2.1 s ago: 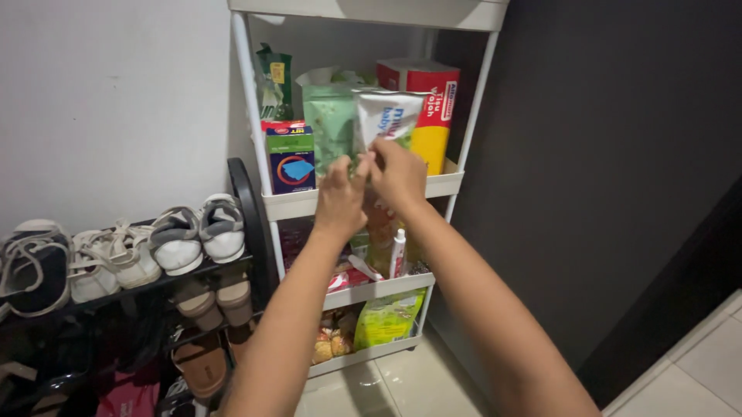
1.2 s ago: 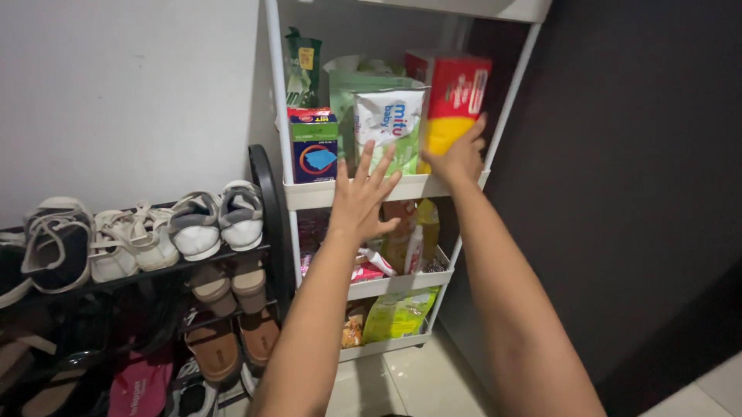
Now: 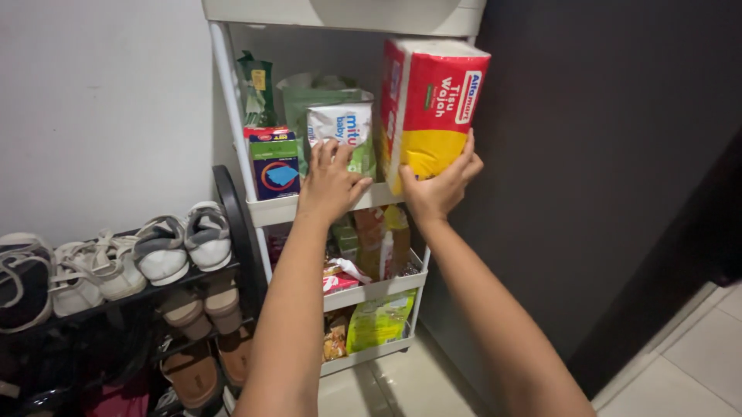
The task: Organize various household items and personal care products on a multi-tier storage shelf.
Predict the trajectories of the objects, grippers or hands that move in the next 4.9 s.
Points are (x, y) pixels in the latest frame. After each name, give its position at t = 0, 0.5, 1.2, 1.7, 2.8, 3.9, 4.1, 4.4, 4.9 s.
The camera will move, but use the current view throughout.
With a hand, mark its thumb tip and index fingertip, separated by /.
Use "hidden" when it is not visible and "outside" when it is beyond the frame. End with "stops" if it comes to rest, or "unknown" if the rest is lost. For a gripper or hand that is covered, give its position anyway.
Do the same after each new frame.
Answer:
red and yellow facial tissue pack: (434, 111) (440, 125) (420, 121) (415, 123) (398, 117) (393, 121) (395, 121) (404, 128) (404, 129)
left hand: (370, 185)/(358, 183) (369, 186)/(357, 183) (352, 185)/(344, 145) (356, 187)/(349, 152) (370, 191)/(355, 188) stops
right hand: (405, 165)/(474, 132) (413, 170)/(501, 128) (438, 161)/(488, 122) (395, 182)/(473, 114) (393, 166)/(415, 137) (387, 123)/(410, 94) (391, 111)/(412, 81) (387, 113)/(405, 85) (388, 131)/(401, 92)

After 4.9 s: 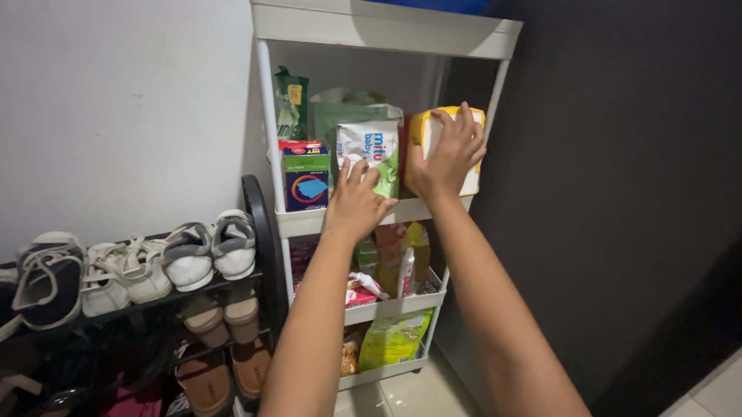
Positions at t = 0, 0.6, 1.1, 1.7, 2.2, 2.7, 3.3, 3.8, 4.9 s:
red and yellow facial tissue pack: (441, 148) (436, 117) (429, 129) (478, 126) (443, 130) (438, 126) (425, 127) (423, 126) (414, 130)
left hand: (396, 203)/(381, 201) (396, 207)/(380, 205) (396, 206)/(381, 203) (395, 204)/(380, 202) (391, 206)/(377, 204) (390, 205)/(376, 201) (383, 206)/(369, 207) stops
right hand: (421, 149)/(437, 112) (430, 145)/(461, 132) (414, 155)/(438, 126) (418, 188)/(437, 164) (407, 190)/(414, 188) (400, 198)/(412, 185) (392, 184)/(397, 183) (391, 191)/(391, 188) (391, 190)/(388, 187)

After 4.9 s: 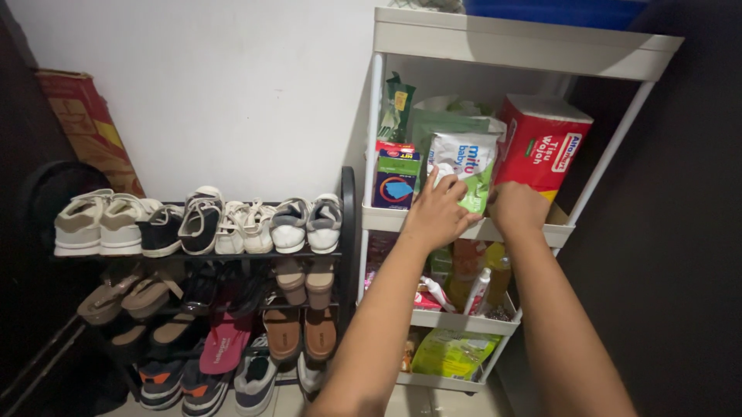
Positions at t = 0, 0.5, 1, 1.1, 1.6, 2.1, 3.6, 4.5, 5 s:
red and yellow facial tissue pack: (538, 151) (539, 150) (536, 149) (534, 150) (569, 126) stops
white and green Mitu baby wipes pack: (463, 168) (463, 170) (462, 169) (461, 171) (461, 173) (526, 177) (564, 183) stops
light green herbal tea pouch: (429, 127) (429, 127) (429, 127) (429, 127) (429, 127) (448, 151) (472, 151) (452, 161) (450, 154)
left hand: (480, 218)/(464, 216) (481, 221)/(464, 218) (481, 221)/(467, 219) (479, 216)/(469, 211) (460, 174)/(427, 139) (466, 188)/(444, 143) (468, 183)/(436, 139) (461, 205)/(471, 145) (452, 187)/(463, 166)
right hand: (494, 204)/(491, 200) (495, 205)/(498, 202) (496, 204)/(501, 201) (497, 202)/(499, 199) (473, 176)/(492, 165) (554, 180)/(577, 171) (488, 162)/(507, 146) (449, 209)/(463, 193) (463, 197)/(473, 184)

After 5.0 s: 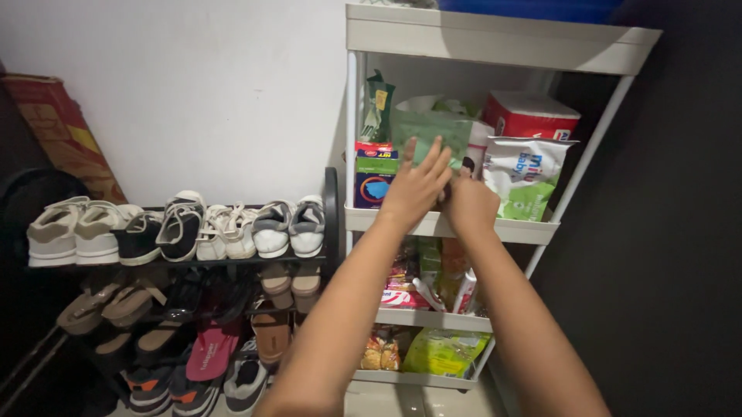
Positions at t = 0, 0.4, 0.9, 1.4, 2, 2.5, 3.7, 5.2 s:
light green herbal tea pouch: (431, 151) (433, 149) (434, 149) (433, 152) (466, 150) (523, 155) (539, 164) (541, 178)
pink and white Alfamart pack: (475, 153) (475, 153) (475, 153) (475, 153) (475, 153) (475, 153) (475, 153) (444, 164)
left hand: (434, 184)/(444, 162) (438, 187)/(452, 160) (436, 193)/(461, 153) (430, 180)/(446, 132) (432, 179)/(478, 142) (449, 188)/(498, 169) (460, 211)/(492, 195) (415, 145)/(417, 128)
right hand: (446, 193)/(455, 181) (459, 195)/(462, 183) (465, 182)/(485, 153) (460, 194)/(459, 152) (481, 175)/(490, 172) (537, 180)/(567, 166) (500, 170)/(550, 140) (445, 190)/(444, 133)

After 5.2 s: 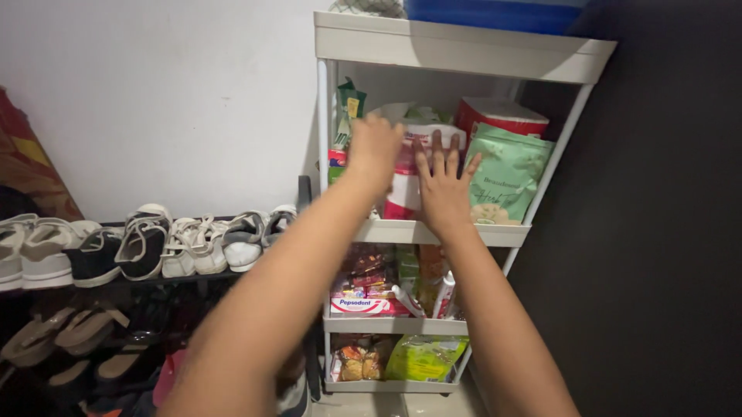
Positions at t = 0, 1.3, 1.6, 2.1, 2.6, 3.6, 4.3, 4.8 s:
light green herbal tea pouch: (507, 176) (507, 176) (507, 176) (507, 176) (507, 176) (504, 181) (502, 161) (487, 160)
left hand: (392, 152)/(394, 135) (427, 161)/(422, 142) (423, 182)/(419, 136) (417, 175)/(387, 134) (435, 192)/(399, 136) (441, 208)/(415, 142) (418, 211)/(407, 145) (405, 168)/(411, 153)
right hand: (423, 195)/(419, 140) (426, 195)/(430, 142) (431, 185)/(433, 141) (430, 175)/(448, 150) (435, 174)/(444, 142) (469, 189)/(553, 172) (492, 148)/(529, 121) (484, 144)/(518, 127)

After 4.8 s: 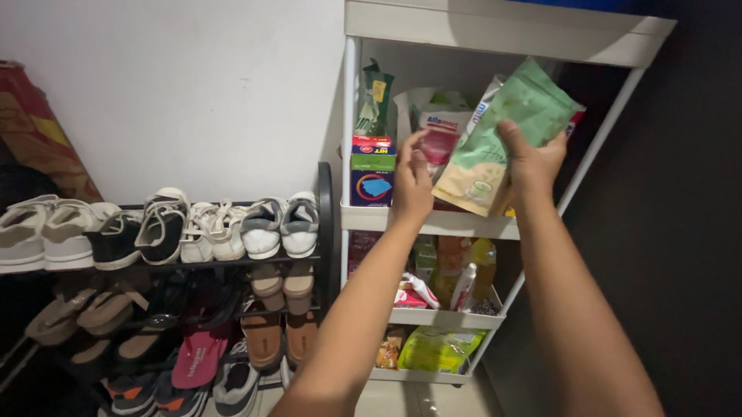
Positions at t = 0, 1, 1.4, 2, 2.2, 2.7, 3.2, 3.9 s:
white and green Mitu baby wipes pack: (485, 109) (496, 129) (500, 136) hidden hidden hidden hidden hidden
light green herbal tea pouch: (508, 141) (452, 150) (452, 155) (458, 154) (465, 151) (533, 156) (507, 161) (530, 166)
pink and white Alfamart pack: (441, 145) hidden hidden hidden hidden (459, 152) (444, 146) (454, 155)
left hand: (420, 150)/(426, 134) (451, 163)/(410, 122) (471, 191)/(422, 125) (472, 192)/(418, 126) (461, 171)/(415, 121) (474, 183)/(437, 147) (455, 197)/(451, 188) (456, 201)/(462, 192)
right hand: (502, 125)/(538, 108) (457, 165)/(495, 137) (495, 169)/(547, 138) (487, 175)/(520, 157) (469, 173)/(489, 169) (553, 168)/(581, 162) (466, 175)/(525, 142) (475, 185)/(555, 145)

